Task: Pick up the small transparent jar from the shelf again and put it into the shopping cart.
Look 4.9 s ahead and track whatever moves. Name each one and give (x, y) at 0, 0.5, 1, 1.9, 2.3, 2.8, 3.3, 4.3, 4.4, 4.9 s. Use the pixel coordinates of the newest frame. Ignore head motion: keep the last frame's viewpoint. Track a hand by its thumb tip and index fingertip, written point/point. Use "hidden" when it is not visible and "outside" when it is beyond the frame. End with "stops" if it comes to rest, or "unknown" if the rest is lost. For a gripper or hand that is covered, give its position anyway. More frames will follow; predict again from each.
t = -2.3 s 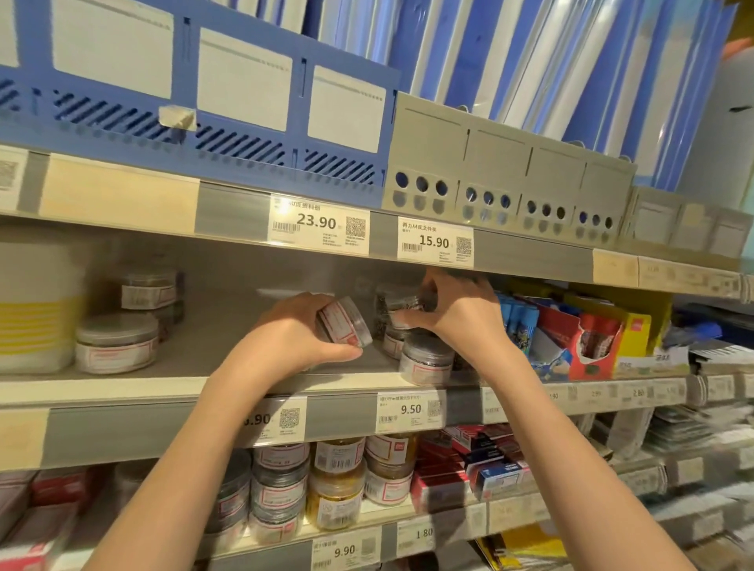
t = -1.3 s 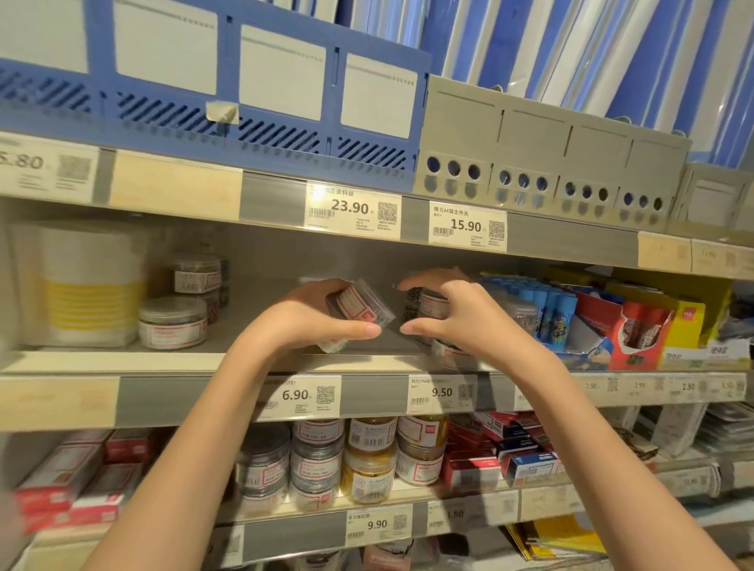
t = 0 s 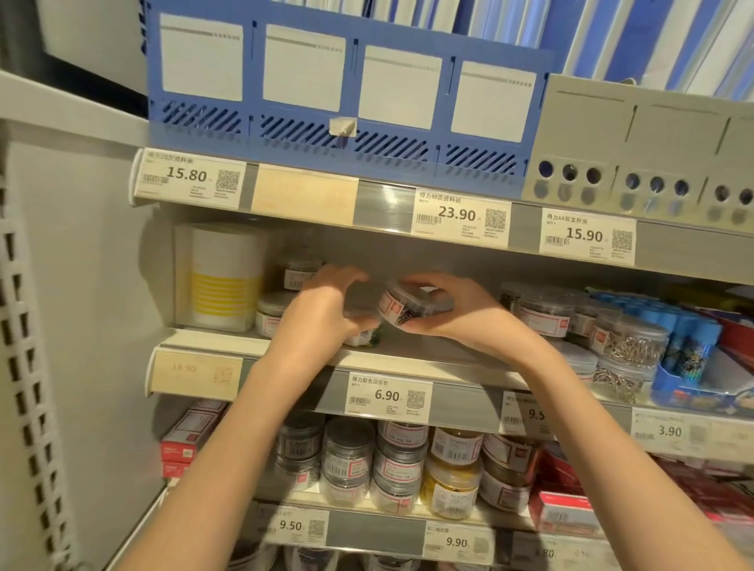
small clear jar of colored paper clips: (404, 304) (346, 288) (293, 283) (286, 281) (286, 281) (286, 281) (286, 281) (286, 281) (286, 281) hidden
small clear jar of colored pins: (362, 332) (356, 328) (356, 328) (356, 328) (368, 325) (358, 309) (347, 298) stops
left hand: (380, 317)/(368, 273) (276, 309)/(271, 288) (281, 309)/(264, 287) (340, 313)/(354, 287) (355, 317)/(372, 297) (338, 317)/(341, 321) (342, 316)/(345, 321) (378, 327)/(373, 318) (404, 338)/(397, 320) (662, 464)/(639, 411)
right hand: (398, 326)/(394, 279) (343, 307)/(335, 264) (289, 300)/(291, 259) (367, 301)/(356, 280) (388, 330)/(378, 311) (376, 316)/(366, 296) (376, 310)/(357, 284) (390, 327)/(394, 298) (409, 337)/(414, 300) (708, 519)/(694, 439)

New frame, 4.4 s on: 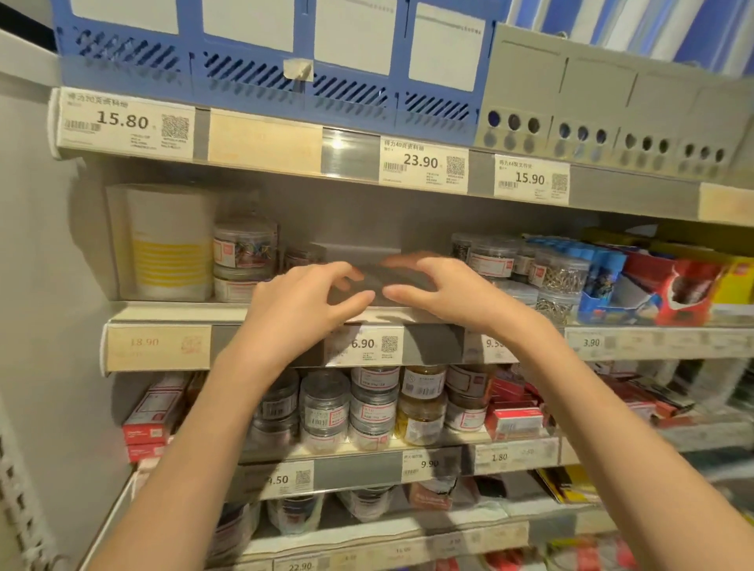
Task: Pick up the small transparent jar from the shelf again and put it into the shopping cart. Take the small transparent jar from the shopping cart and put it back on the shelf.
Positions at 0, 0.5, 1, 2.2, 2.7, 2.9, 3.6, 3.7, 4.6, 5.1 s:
left hand: (376, 288)/(366, 273) (594, 364)/(575, 328) outside outside outside outside outside outside outside outside
right hand: (380, 287)/(379, 254) (625, 400)/(613, 345) outside outside outside outside outside outside outside outside

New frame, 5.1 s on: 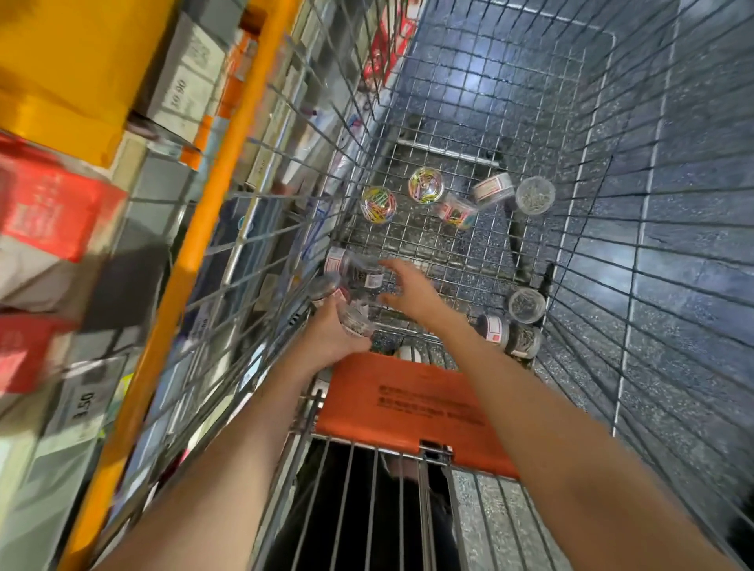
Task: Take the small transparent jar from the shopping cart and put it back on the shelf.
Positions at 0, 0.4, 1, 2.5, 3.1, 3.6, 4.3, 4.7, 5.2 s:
small clear jar of silver clips with barcode label: (366, 274) (364, 272) (390, 273) (449, 304) (450, 316) (465, 301) hidden hidden hidden
small clear jar of silver paper clips: (491, 328) (491, 328) (491, 328) (498, 329) (488, 332) (495, 285) hidden hidden hidden
left hand: (370, 341)/(353, 307) (375, 339)/(352, 308) (390, 329)/(361, 296) (448, 324)/(419, 282) (444, 335)/(419, 289) (453, 322)/(428, 261) unknown
right hand: (378, 300)/(380, 262) (378, 288)/(368, 257) (385, 291)/(386, 255) (484, 345)/(490, 309) (481, 346)/(488, 310) (491, 314)/(500, 260) unknown

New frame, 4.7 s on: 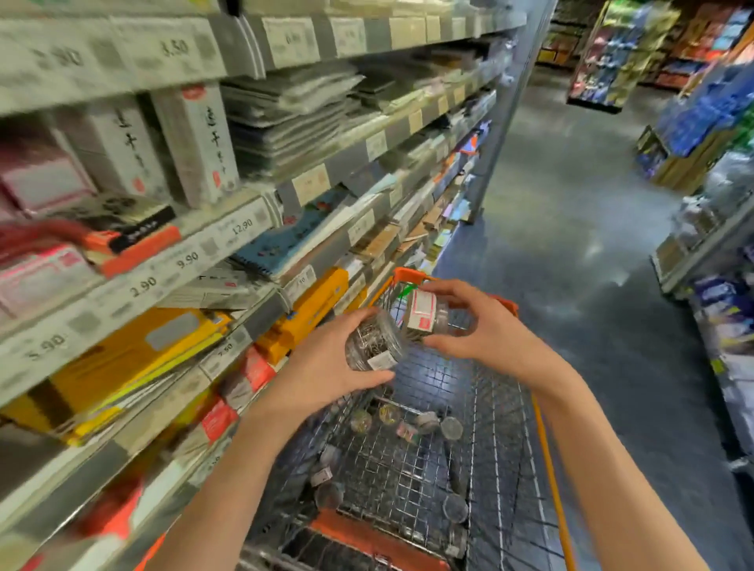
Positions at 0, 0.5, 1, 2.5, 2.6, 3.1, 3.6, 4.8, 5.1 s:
small clear jar of silver clips with barcode label: (376, 344) (261, 432) hidden hidden hidden hidden hidden hidden hidden
small clear jar of silver paper clips: (421, 311) (284, 386) hidden hidden hidden hidden hidden hidden hidden
left hand: (395, 376)/(380, 306) (318, 465)/(259, 351) unknown
right hand: (423, 341)/(418, 291) (299, 393)/(268, 334) unknown

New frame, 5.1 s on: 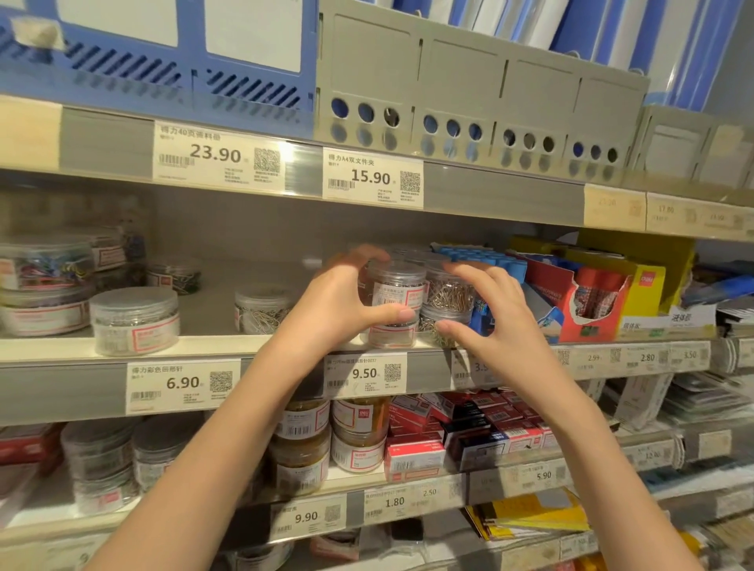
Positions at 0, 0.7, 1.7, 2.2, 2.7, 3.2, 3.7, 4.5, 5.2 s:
small clear jar of metal pins: (134, 320) (134, 320) (134, 320) (134, 320) (133, 318) (184, 311) (302, 299) (329, 297) (325, 301)
small clear jar of silver paper clips: (264, 310) (267, 309) (327, 283) (315, 284) (315, 284) (315, 284) hidden hidden hidden
left hand: (417, 312)/(390, 251) (293, 309)/(303, 282) (324, 309)/(343, 259) (305, 299)/(326, 258) (162, 314)/(172, 263) (214, 318)/(224, 258) (334, 314)/(334, 252) (355, 307)/(361, 246) (359, 312)/(368, 255)
right hand: (434, 318)/(440, 262) (406, 315)/(413, 256) (399, 322)/(404, 267) (399, 323)/(407, 268) (388, 316)/(411, 268) (383, 321)/(409, 267) (397, 323)/(409, 272) (395, 322)/(408, 266) (405, 328)/(422, 255)

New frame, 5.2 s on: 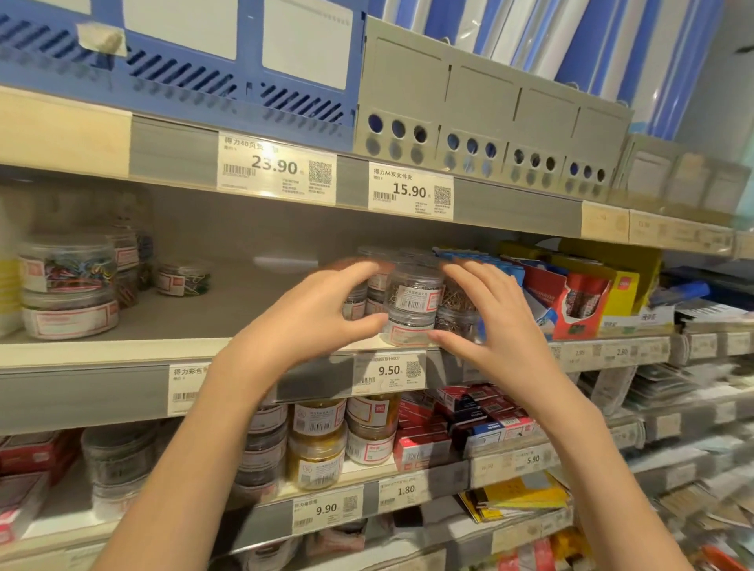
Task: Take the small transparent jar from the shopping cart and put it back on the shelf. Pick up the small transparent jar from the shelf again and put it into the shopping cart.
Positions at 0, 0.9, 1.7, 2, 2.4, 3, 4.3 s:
left hand: (390, 314)/(394, 261) outside/(753, 538) outside outside outside outside outside
right hand: (428, 329)/(443, 261) outside outside outside outside outside outside

